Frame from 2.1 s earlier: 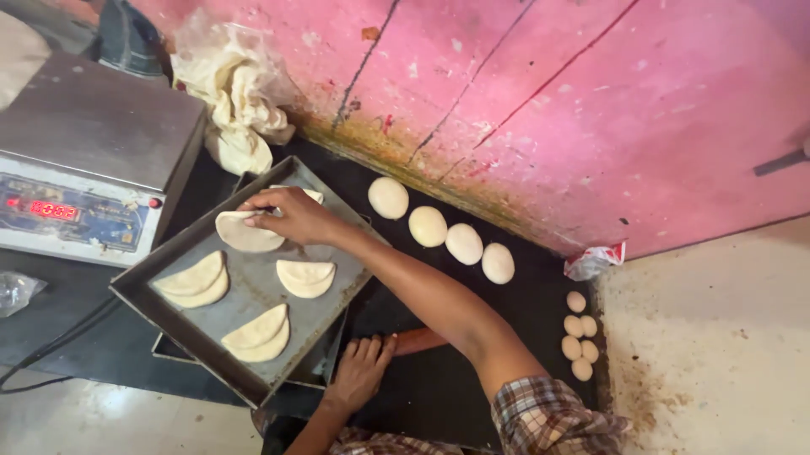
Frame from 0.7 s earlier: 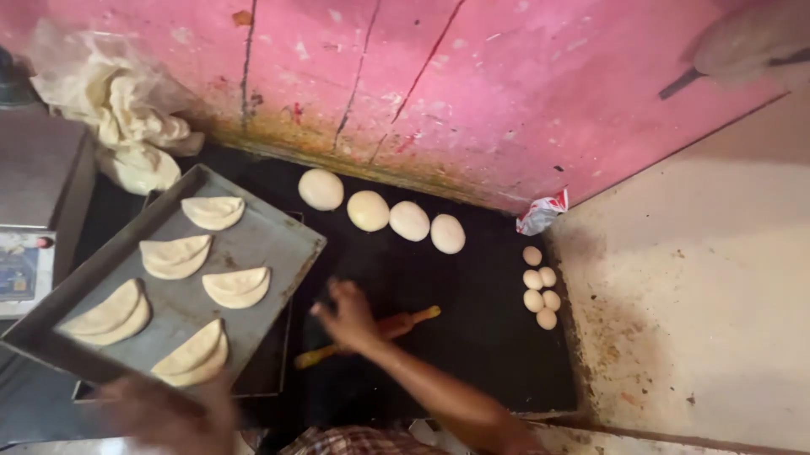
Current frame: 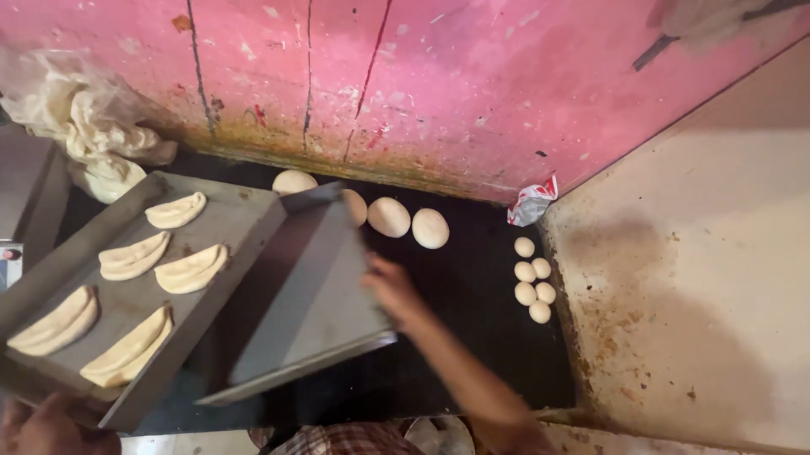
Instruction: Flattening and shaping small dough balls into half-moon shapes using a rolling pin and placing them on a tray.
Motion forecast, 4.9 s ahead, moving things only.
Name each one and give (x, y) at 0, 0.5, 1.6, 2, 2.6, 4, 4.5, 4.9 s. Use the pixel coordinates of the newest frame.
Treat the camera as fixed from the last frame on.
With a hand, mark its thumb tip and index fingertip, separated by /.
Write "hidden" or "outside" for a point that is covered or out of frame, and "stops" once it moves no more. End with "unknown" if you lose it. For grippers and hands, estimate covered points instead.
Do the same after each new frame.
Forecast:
metal tray with folded dough: (133, 297) (164, 278) (283, 249) stops
rectangular metal tray: (304, 301) (351, 258) hidden hidden hidden (249, 269) stops
wooden rolling pin: hidden hidden (343, 330) (347, 325) (326, 298) (338, 297) (344, 296) (345, 294)
small dough ball: (524, 246) (524, 246) (524, 246) (526, 253) (447, 285) (443, 290) (411, 307) (413, 308)
half-moon folded dough: (134, 257) (173, 247) hidden hidden hidden hidden hidden hidden
left hand: (114, 381)/(74, 344) (164, 365)/(116, 355) (348, 350)/(340, 310) (339, 339)/(327, 312) (309, 307)/(302, 292) (324, 295)/(309, 298) (338, 296)/(321, 298) (338, 296)/(326, 289)
right hand: (362, 283)/(354, 261) (421, 278)/(416, 252) (493, 300)/(487, 295) (528, 257)/(532, 256) (476, 241)/(491, 228) (455, 274)/(461, 261) (388, 317)/(413, 291) (402, 312)/(408, 304)

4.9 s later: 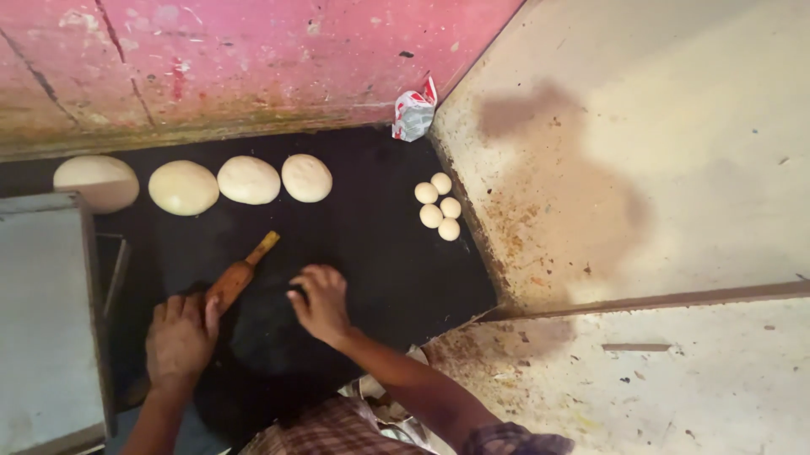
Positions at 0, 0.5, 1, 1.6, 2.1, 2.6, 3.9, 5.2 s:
wooden rolling pin: (218, 298) (219, 304) (219, 299) (253, 279) (294, 269) (296, 302) (295, 274) (282, 319)
left hand: (214, 302)/(197, 298) (213, 307)/(198, 305) (213, 306)/(197, 304) (263, 294)/(234, 279) (303, 254)/(280, 243) (296, 318)/(287, 288) (294, 284)/(277, 263) (276, 336)/(259, 311)
right hand: (301, 286)/(305, 275) (291, 241)/(301, 207) (328, 241)/(326, 215) (314, 257)/(311, 255) (338, 222)/(339, 222) (355, 280)/(355, 283) (350, 243)/(353, 250) (345, 297)/(346, 299)

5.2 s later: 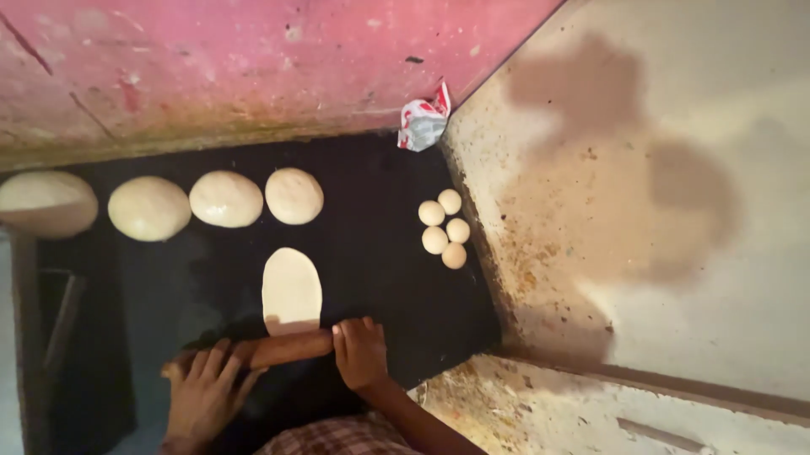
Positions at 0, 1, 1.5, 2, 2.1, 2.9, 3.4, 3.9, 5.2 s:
wooden rolling pin: (266, 353) (157, 323) (180, 317) (187, 333) (191, 332) (215, 308) (214, 312) (193, 329) (202, 325)
small dough ball: (291, 294) (288, 274) (219, 345) outside outside (8, 423) stops
left hand: (258, 372)/(240, 344) (162, 349)/(122, 339) (180, 347)/(143, 329) (181, 361)/(155, 331) (184, 361)/(159, 331) (200, 358)/(181, 335) (189, 362)/(172, 336) (182, 368)/(151, 340) (204, 340)/(188, 351)
right hand: (337, 327)/(339, 327) (288, 246)/(296, 233) (188, 350)/(187, 329) outside outside (32, 410)/(9, 422) (45, 376)/outside (283, 271)/(280, 260) (349, 158)/(374, 133)

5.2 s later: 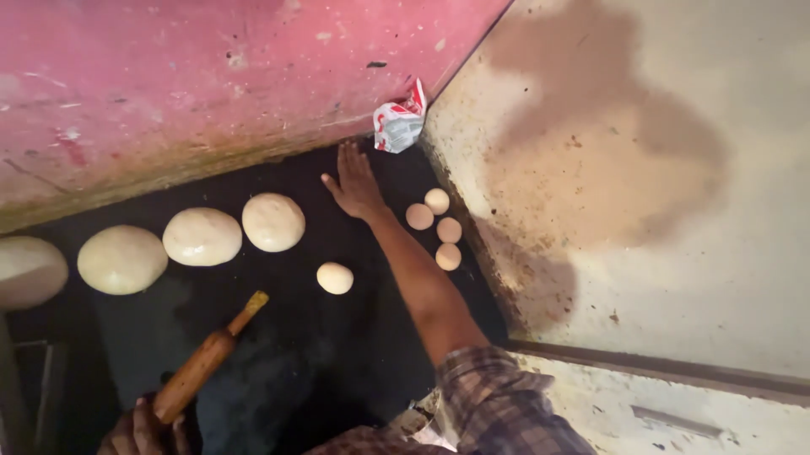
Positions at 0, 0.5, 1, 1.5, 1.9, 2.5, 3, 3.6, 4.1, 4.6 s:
wooden rolling pin: (187, 382) (189, 360) (191, 358) (189, 355) (190, 362) (181, 357) (191, 361) (176, 361) stops
small dough ball: (334, 278) (333, 269) (315, 287) (295, 307) (304, 313) (302, 289) (299, 310) (297, 305) (307, 299) (290, 306)
left hand: (192, 396)/(174, 412) (173, 403)/(137, 394) (181, 395)/(143, 388) (178, 396)/(139, 386) (180, 401)/(138, 385) (170, 398)/(128, 391) (178, 398)/(135, 386) (160, 407)/(127, 403) (161, 395)/(120, 384) (163, 402)/(128, 396)
right hand: (326, 176)/(349, 146) (331, 267)/(334, 239) (268, 323)/(270, 299) (273, 317)/(269, 283) (265, 274)/(285, 233) (289, 287)/(297, 283) (285, 308)/(291, 292) (303, 241)/(291, 221) (290, 310)/(291, 296) (265, 316)/(278, 288)

